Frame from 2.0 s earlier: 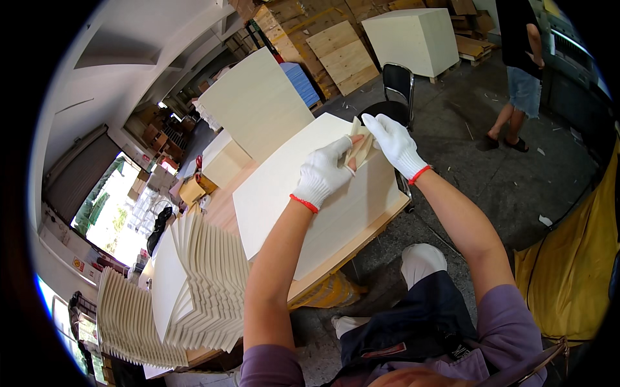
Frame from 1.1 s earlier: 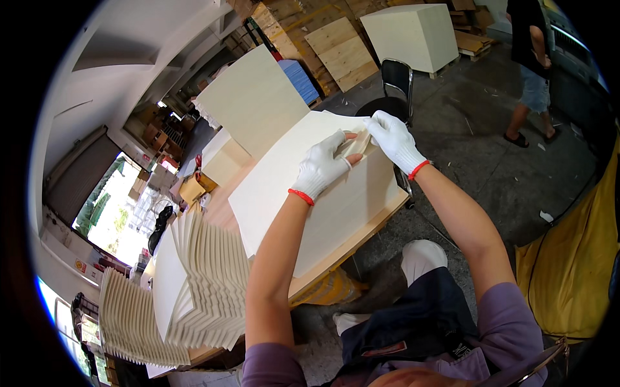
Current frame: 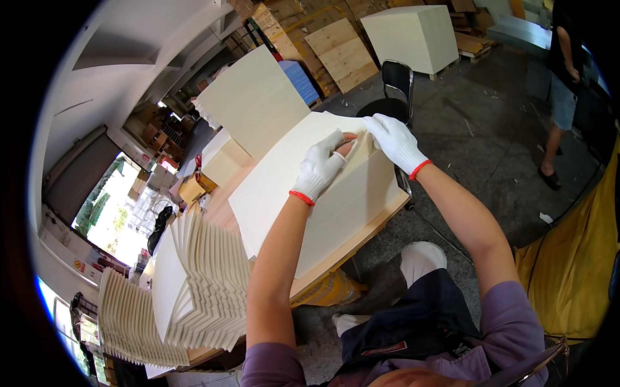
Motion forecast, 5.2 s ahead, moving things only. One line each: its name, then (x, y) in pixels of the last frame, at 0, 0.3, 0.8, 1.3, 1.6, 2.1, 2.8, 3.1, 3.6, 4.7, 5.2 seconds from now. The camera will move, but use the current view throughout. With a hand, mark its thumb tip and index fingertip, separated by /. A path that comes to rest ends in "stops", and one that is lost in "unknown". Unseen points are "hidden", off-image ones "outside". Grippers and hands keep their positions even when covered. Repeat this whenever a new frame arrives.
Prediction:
right hand: (366, 118)/(375, 132) (367, 119)/(376, 132) (366, 118)/(374, 131) (366, 118)/(375, 131) (366, 118)/(378, 133) (367, 117)/(378, 134) (370, 119)/(380, 132) (393, 119)/(398, 137) (369, 145)/(390, 146) (367, 122)/(374, 135) (366, 124)/(371, 131)

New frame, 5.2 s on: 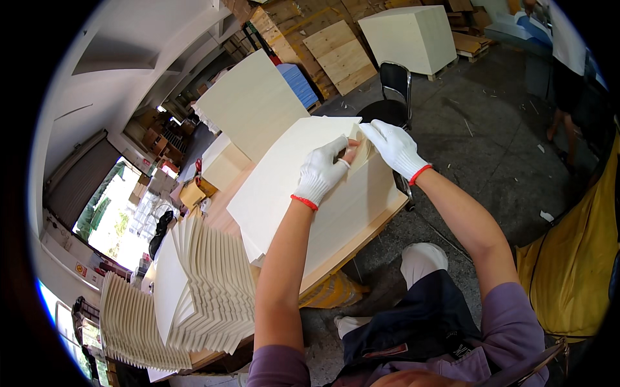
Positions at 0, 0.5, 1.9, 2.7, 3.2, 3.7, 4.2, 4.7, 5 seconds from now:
right hand: (365, 126)/(370, 133) (365, 125)/(372, 136) (366, 125)/(381, 138) (368, 148)/(384, 142) (365, 125)/(371, 135) (366, 125)/(373, 135) (366, 125)/(373, 136) (366, 125)/(375, 136) (366, 125)/(378, 138)

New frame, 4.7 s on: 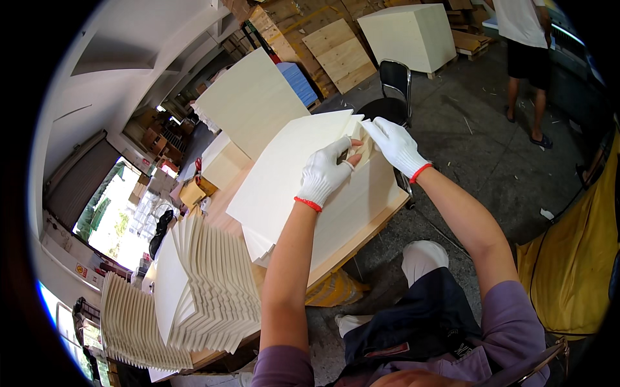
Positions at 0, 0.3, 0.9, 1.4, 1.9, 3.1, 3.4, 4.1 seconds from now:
batch of cream paper sheets: (287, 174) (287, 174) (289, 172) (298, 165) (317, 231) (165, 276) stops
left hand: (356, 155)/(356, 144) (353, 154)/(355, 144) (353, 159)/(357, 140) (310, 246)/(319, 232) (293, 293)/(290, 276) (160, 301)/(161, 295) (187, 337)/(186, 322) (341, 158)/(345, 153)
right hand: (367, 122)/(376, 134) (366, 123)/(378, 135) (377, 106)/(372, 111) (346, 145)/(343, 146) (404, 184)/(391, 173) (172, 265)/(179, 270) (265, 303)/(272, 308) (365, 146)/(387, 144)

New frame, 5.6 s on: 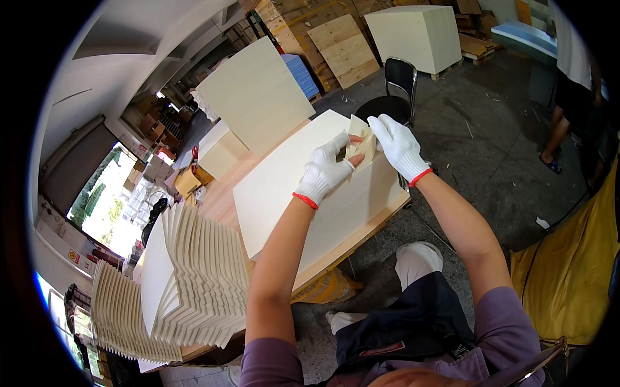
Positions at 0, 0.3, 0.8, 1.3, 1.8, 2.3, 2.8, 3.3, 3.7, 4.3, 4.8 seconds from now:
right hand: (372, 118)/(377, 132) (372, 120)/(380, 132) (371, 121)/(379, 133) (373, 120)/(380, 133) (376, 144)/(393, 141) (372, 120)/(381, 138) stops

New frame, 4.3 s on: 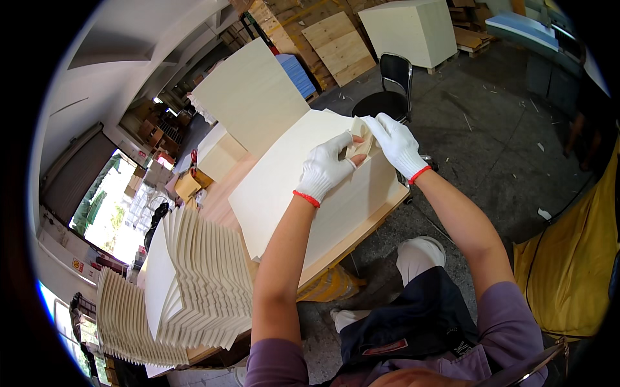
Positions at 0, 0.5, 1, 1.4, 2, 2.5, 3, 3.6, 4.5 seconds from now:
right hand: (370, 119)/(377, 131) (368, 115)/(377, 134) (392, 117)/(397, 135) (384, 122)/(391, 142) (364, 130)/(369, 131) (371, 120)/(379, 132) stops

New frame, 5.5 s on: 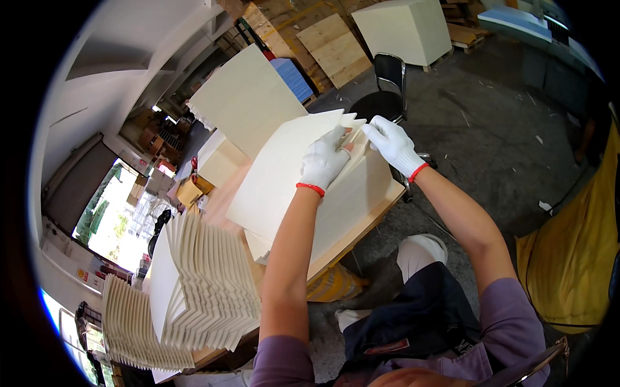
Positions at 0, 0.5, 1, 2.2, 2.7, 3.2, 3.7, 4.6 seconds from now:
left hand: (352, 145)/(347, 131) (353, 152)/(351, 138) (348, 151)/(353, 143) (358, 157)/(353, 144) (347, 146)/(351, 142) (355, 158)/(350, 144) (352, 151)/(352, 141) (348, 154)/(345, 134)
right hand: (364, 126)/(374, 137) (366, 123)/(378, 135) (362, 127)/(367, 131) (366, 124)/(374, 133) (359, 129)/(369, 131) (366, 123)/(375, 139) (366, 123)/(376, 137) (348, 124)/(342, 131)

